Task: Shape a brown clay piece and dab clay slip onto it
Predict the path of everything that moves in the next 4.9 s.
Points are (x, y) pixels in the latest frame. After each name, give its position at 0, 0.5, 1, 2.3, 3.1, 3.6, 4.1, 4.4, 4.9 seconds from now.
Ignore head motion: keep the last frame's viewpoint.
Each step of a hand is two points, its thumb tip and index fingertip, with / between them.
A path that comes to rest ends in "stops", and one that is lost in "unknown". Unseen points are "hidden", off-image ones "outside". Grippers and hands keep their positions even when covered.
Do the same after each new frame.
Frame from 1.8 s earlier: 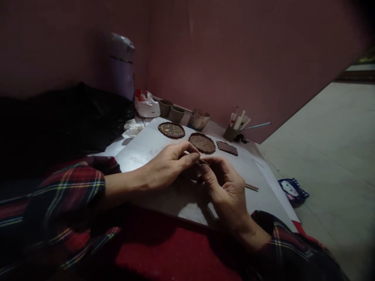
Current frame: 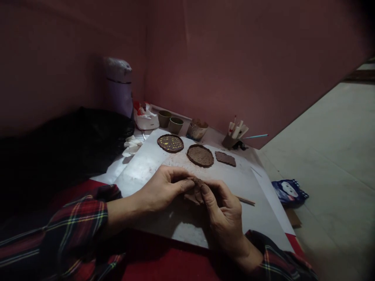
left hand: (200, 183)/(204, 187) (200, 185)/(205, 188) (201, 187)/(203, 191) (197, 181)/(203, 178) (197, 189)/(203, 183) (198, 185)/(201, 187) (198, 188)/(201, 191) stops

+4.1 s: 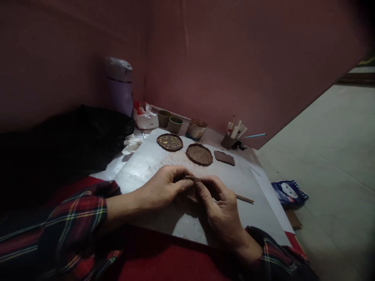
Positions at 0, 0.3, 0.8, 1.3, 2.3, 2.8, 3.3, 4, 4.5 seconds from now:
flattened brown clay lump: (191, 190) (192, 190) (196, 191) (198, 190) (193, 183) (189, 183) (193, 177) (194, 179) (197, 178)
left hand: (197, 183)/(200, 186) (197, 181)/(200, 186) (198, 182)/(198, 187) (198, 175)/(196, 185) (201, 181)/(198, 183) (201, 197)/(196, 185) (199, 184)/(197, 175) (201, 187)/(197, 181) (194, 165)/(192, 179)
right hand: (197, 186)/(193, 185) (199, 186)/(193, 184) (205, 184)/(196, 182) (210, 180)/(198, 177) (201, 185)/(196, 185) (201, 184)/(197, 186) (195, 187)/(196, 174) (199, 189)/(201, 176) (204, 181)/(203, 172)

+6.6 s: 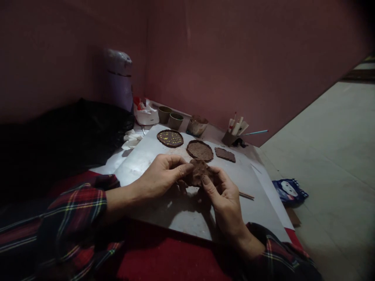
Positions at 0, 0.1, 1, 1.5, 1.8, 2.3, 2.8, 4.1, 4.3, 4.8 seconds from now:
flattened brown clay lump: (198, 173) (198, 173) (193, 170) (196, 171) (194, 170) (198, 177) (199, 181) (200, 180) (201, 177) (200, 179)
left hand: (198, 166)/(193, 176) (196, 169)/(194, 177) (199, 170)/(199, 172) (199, 166)/(200, 161) (201, 181)/(200, 182) (201, 183)/(199, 189) (199, 181)/(191, 188) (197, 172)/(193, 187) (201, 176)/(194, 183) (197, 167)/(194, 186)
right hand: (203, 175)/(202, 170) (202, 176)/(200, 170) (201, 176)/(199, 175) (202, 174)/(199, 174) (201, 177)/(198, 175) (203, 175)/(199, 174) (201, 177)/(200, 181) (204, 172)/(200, 176) stops

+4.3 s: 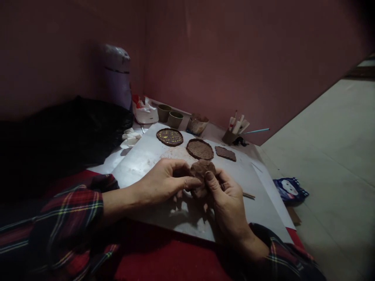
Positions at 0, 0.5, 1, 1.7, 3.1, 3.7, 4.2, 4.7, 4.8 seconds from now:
flattened brown clay lump: (202, 176) (200, 179) (199, 185) (202, 173) stops
left hand: (201, 176)/(194, 183) (197, 167)/(194, 186) (205, 174)/(192, 188) (200, 182)/(198, 192) (198, 178)/(191, 187) (195, 177)/(187, 189) (198, 175)/(193, 189) (196, 164)/(187, 185) (201, 174)/(190, 187)
right hand: (205, 172)/(202, 173) (206, 172)/(203, 176) (203, 178)/(202, 184) (207, 173)/(202, 170) (213, 169)/(209, 168) (212, 168)/(206, 168) (212, 169)/(207, 170) (212, 167)/(207, 166) (211, 168)/(207, 167)

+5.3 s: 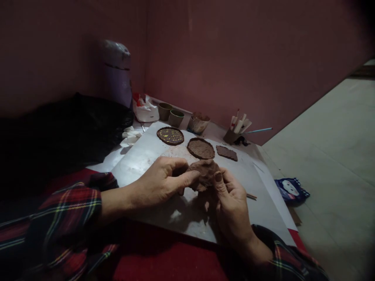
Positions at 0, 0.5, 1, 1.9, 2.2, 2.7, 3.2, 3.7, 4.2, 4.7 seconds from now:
flattened brown clay lump: (204, 174) (202, 178) (199, 175) (200, 178) (203, 180) (196, 181) (196, 179) (196, 179) (200, 176) (207, 169)
left hand: (200, 172)/(193, 185) (201, 178)/(198, 186) (201, 173)/(190, 181) (199, 174)/(188, 184) (199, 173)/(189, 183) (198, 172)/(199, 180) (197, 161)/(196, 173) (198, 166)/(193, 175) (208, 153)/(206, 166) (208, 151)/(206, 156)
right hand: (214, 172)/(206, 172) (212, 170)/(205, 171) (210, 172)/(205, 174) (210, 174)/(204, 176) (215, 172)/(205, 174) (205, 175)/(202, 178) (205, 174)/(201, 175) (203, 174)/(199, 177) (212, 169)/(203, 170) (233, 163)/(213, 162)

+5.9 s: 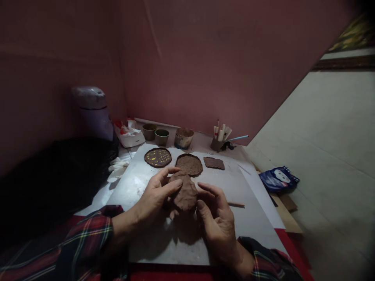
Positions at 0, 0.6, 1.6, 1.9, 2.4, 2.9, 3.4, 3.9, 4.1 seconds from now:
flattened brown clay lump: (185, 193) (185, 206) (189, 197) (192, 201) (193, 205) (192, 203) (191, 205) (195, 203) (193, 199)
right hand: (200, 200)/(199, 187) (192, 216)/(190, 197) (199, 210)/(203, 180) (199, 220)/(197, 186) (197, 207)/(198, 204) (203, 206)/(200, 197) (199, 203)/(196, 199) (206, 199)/(196, 203) (208, 202)/(195, 191)

